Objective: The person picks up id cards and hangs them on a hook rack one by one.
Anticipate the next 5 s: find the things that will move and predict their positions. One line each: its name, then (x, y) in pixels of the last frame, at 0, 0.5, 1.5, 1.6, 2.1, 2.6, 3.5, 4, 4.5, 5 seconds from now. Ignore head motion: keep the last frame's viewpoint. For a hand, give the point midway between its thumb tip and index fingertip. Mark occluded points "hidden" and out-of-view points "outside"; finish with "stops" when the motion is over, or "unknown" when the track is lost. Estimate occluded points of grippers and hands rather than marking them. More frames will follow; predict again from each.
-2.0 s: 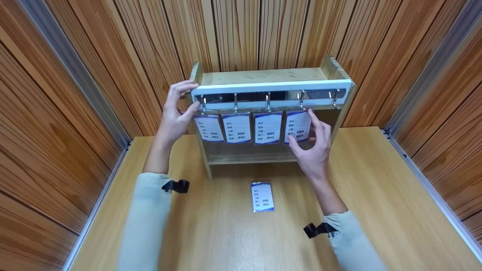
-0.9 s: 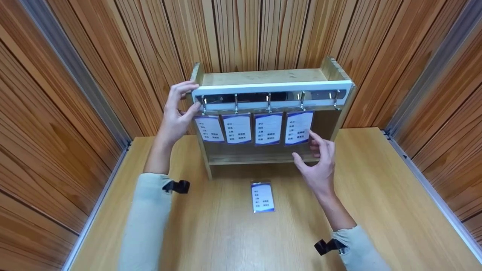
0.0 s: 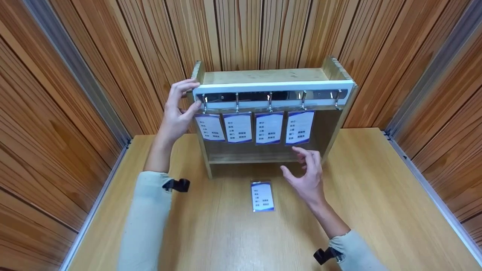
right hand: (291, 158) (278, 167) (262, 177) (262, 178) (259, 183) (256, 187) (260, 190) (262, 192) (264, 196) (262, 197)

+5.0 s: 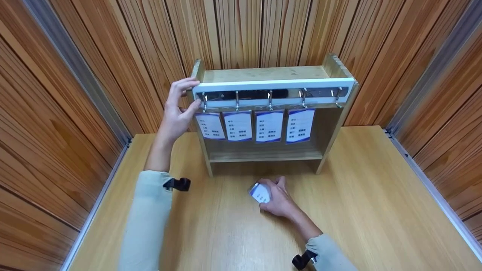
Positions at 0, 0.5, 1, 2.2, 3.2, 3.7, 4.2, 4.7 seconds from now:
blue and white ID card: (263, 195) (263, 194) (263, 194) (277, 187) (299, 177) (308, 169) (319, 159) (328, 149)
right hand: (263, 195) (263, 193) (264, 193) (278, 187) (302, 177) (310, 169) (322, 158) (331, 146)

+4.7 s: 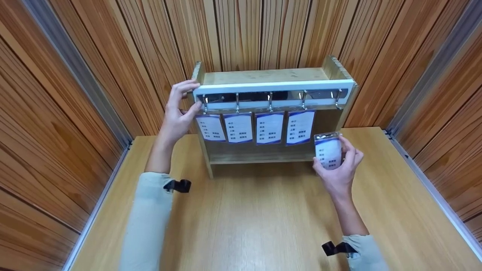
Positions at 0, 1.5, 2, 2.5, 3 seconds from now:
blue and white ID card: (328, 151) (338, 127) (338, 127) (335, 126) (331, 126)
right hand: (331, 148) (340, 121) (339, 121) (336, 119) (334, 121)

